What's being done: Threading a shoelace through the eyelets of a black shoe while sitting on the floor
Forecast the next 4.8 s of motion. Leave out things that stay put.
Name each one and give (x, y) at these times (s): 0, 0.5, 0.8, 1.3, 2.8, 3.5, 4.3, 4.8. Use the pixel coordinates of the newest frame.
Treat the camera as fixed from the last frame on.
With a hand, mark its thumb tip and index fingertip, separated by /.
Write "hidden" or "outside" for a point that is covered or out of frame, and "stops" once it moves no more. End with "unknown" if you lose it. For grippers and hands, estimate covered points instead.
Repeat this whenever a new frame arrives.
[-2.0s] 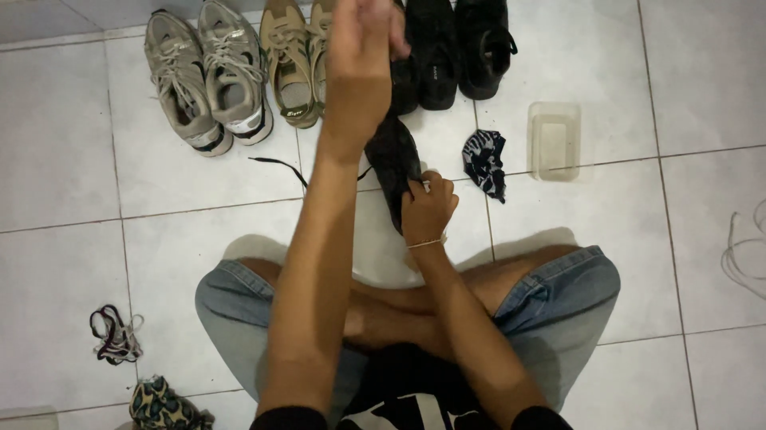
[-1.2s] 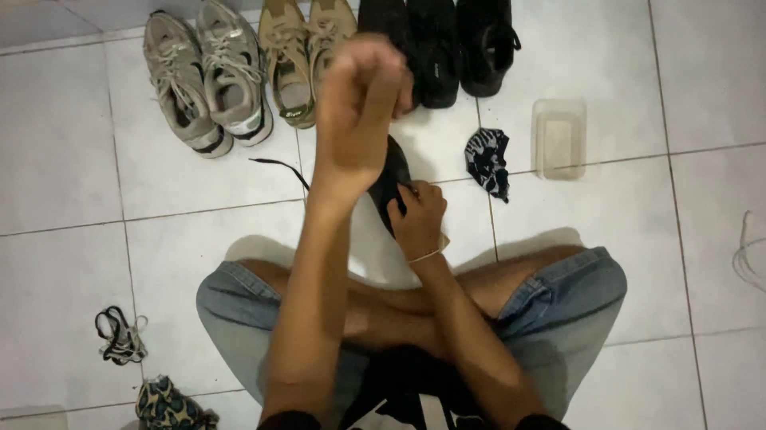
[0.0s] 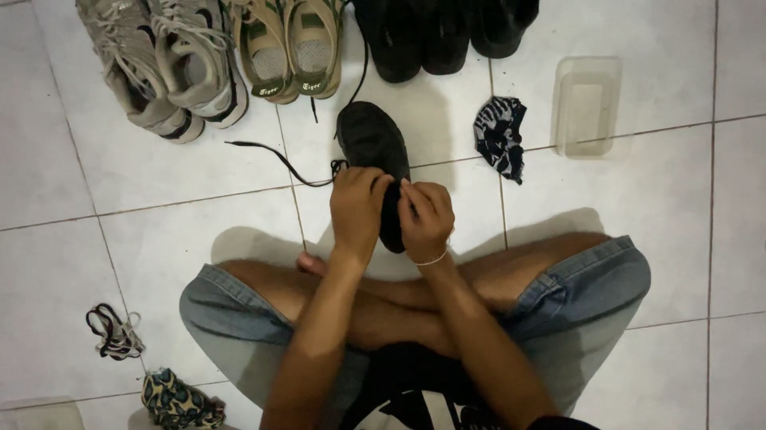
left hand: (392, 172)/(383, 179) (387, 180)/(375, 175) (388, 181)/(381, 174) (389, 172)/(386, 166) (401, 163)/(398, 167) (398, 158)/(395, 170) (406, 159)/(399, 166) (419, 175)/(407, 141)
right hand: (406, 185)/(403, 179) (401, 190)/(398, 186) (403, 189)/(398, 185) (401, 182)/(397, 175) (415, 165)/(420, 159) (418, 164)/(421, 158) (422, 163)/(421, 158) (442, 142)/(437, 139)

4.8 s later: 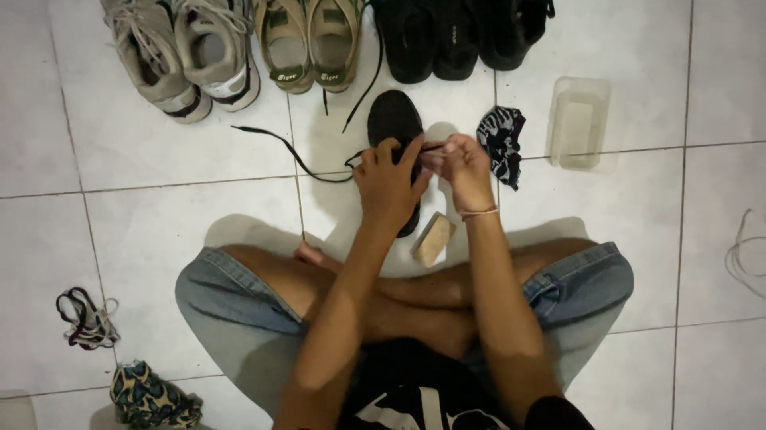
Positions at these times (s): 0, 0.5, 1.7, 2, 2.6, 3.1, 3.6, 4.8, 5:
black shoe: (399, 155) (414, 151) (412, 158) (406, 159) (406, 156) (406, 159) (405, 156) stops
black shoelace: (354, 165) (463, 158) (408, 152) (406, 154) (405, 156) (412, 151) (399, 163) (394, 161) (395, 156)
left hand: (427, 171)/(417, 138) (434, 170)/(405, 130) (406, 172)/(404, 136) (402, 177)/(387, 143) (404, 176)/(386, 173) (414, 182)/(386, 162) (403, 180)/(394, 165) (395, 170)/(390, 163) (393, 164)/(392, 153)
right hand: (449, 142)/(444, 139) outside/(740, 151) (432, 180)/(435, 148) (427, 179)/(430, 162) (439, 168)/(438, 165) (475, 144)/(467, 130) (409, 168)/(404, 164) (404, 160)/(397, 156) (403, 155)/(400, 155)

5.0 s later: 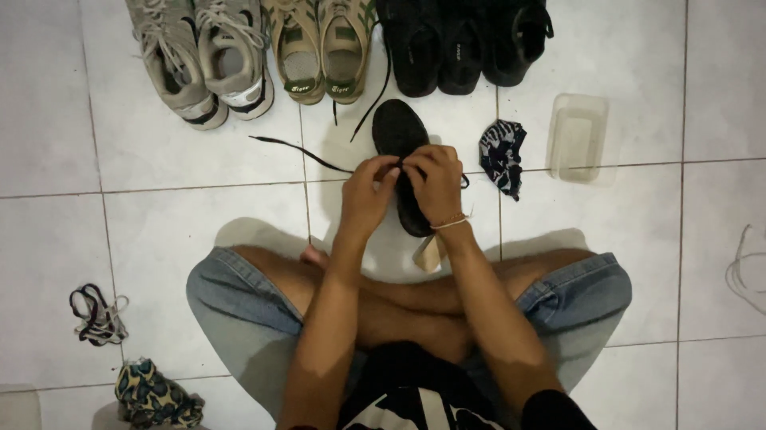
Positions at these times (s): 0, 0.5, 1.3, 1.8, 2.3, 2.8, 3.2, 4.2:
black shoelace: (399, 165) (384, 171) (381, 176) (383, 169) (377, 165) (374, 150) (354, 151) (370, 162)
left hand: (396, 172)/(396, 162) (367, 164)/(370, 166) (369, 143)/(365, 154) (393, 159)/(392, 166) (389, 165)/(375, 163) (261, 116)/(280, 119) (102, 144)/(99, 129) (400, 185)/(424, 155)
right hand: (407, 165)/(404, 165) (404, 178)/(416, 176) (414, 186)/(416, 166) (415, 181)/(420, 165) (419, 179)/(425, 165) (425, 175)/(426, 162) (423, 179)/(426, 162) (427, 160)/(426, 160)

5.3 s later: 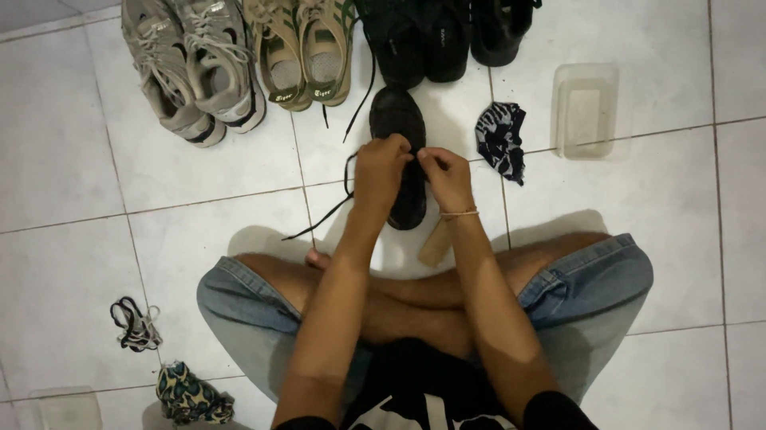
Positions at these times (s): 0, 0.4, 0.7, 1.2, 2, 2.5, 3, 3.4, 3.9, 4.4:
black shoelace: (351, 173) (347, 170) (347, 175) (444, 147) (392, 158) (389, 161) (393, 160) (397, 160) (373, 161) (365, 175)
left hand: (410, 151)/(406, 151) (409, 161)/(406, 158) (406, 167)/(410, 154) (397, 171)/(403, 147) (373, 166)/(371, 166) (383, 167)/(376, 168) (380, 166)/(382, 161) (386, 166)/(385, 165) (307, 163)/(304, 162) (212, 200)/(206, 197)
right hand: (421, 157)/(420, 154) (414, 157)/(418, 153) (417, 158)/(417, 152) (665, 161)/(661, 157) (396, 158)/(397, 155) (389, 158)/(388, 160) (392, 160)/(395, 154) (402, 159)/(408, 143) (407, 177)/(401, 150) (412, 175)/(407, 146)

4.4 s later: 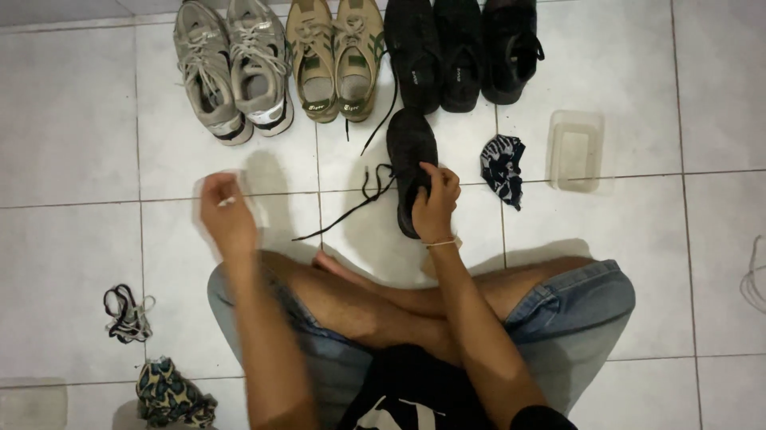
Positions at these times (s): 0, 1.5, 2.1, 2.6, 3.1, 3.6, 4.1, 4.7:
black shoelace: (378, 184) (361, 179) (368, 179) (369, 179) (369, 180) (371, 179) (431, 173) (425, 164)
left hand: (241, 183)/(238, 179) (273, 170)/(277, 174) (284, 108)/(306, 107) (419, 170)/(418, 171) (419, 171)/(418, 175) (422, 173)/(419, 175) (417, 182)/(417, 166) (404, 167)/(401, 181)
right hand: (421, 189)/(419, 162) (423, 190)/(421, 165) (433, 176)/(436, 171) (428, 171)/(431, 167) (427, 171)/(429, 168) (435, 172)/(431, 167) (568, 150)/(553, 155) (470, 167)/(468, 176)

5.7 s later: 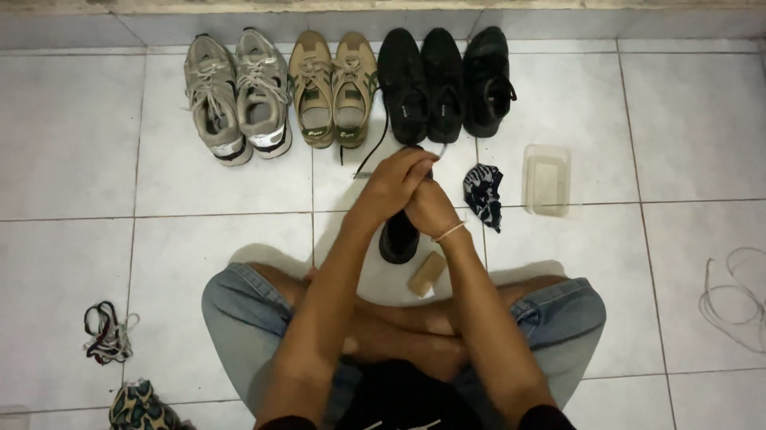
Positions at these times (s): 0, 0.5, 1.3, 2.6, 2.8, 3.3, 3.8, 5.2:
black shoelace: (405, 185) (412, 192) (403, 193) (397, 216) (397, 201) (399, 197) (393, 197) (392, 207)
left hand: (428, 164)/(430, 162) (418, 212)/(411, 185) (327, 183)/(324, 177) (369, 212)/(370, 221) (370, 181)/(377, 190) (393, 194)/(398, 188) (391, 199)/(389, 189) (347, 210)/(347, 210)
right hand: (404, 195)/(405, 196) (412, 183)/(414, 193) (446, 192)/(442, 192) (422, 218)/(421, 220) (437, 195)/(426, 200) (408, 192)/(406, 182) (392, 198)/(393, 186) (425, 208)/(429, 205)

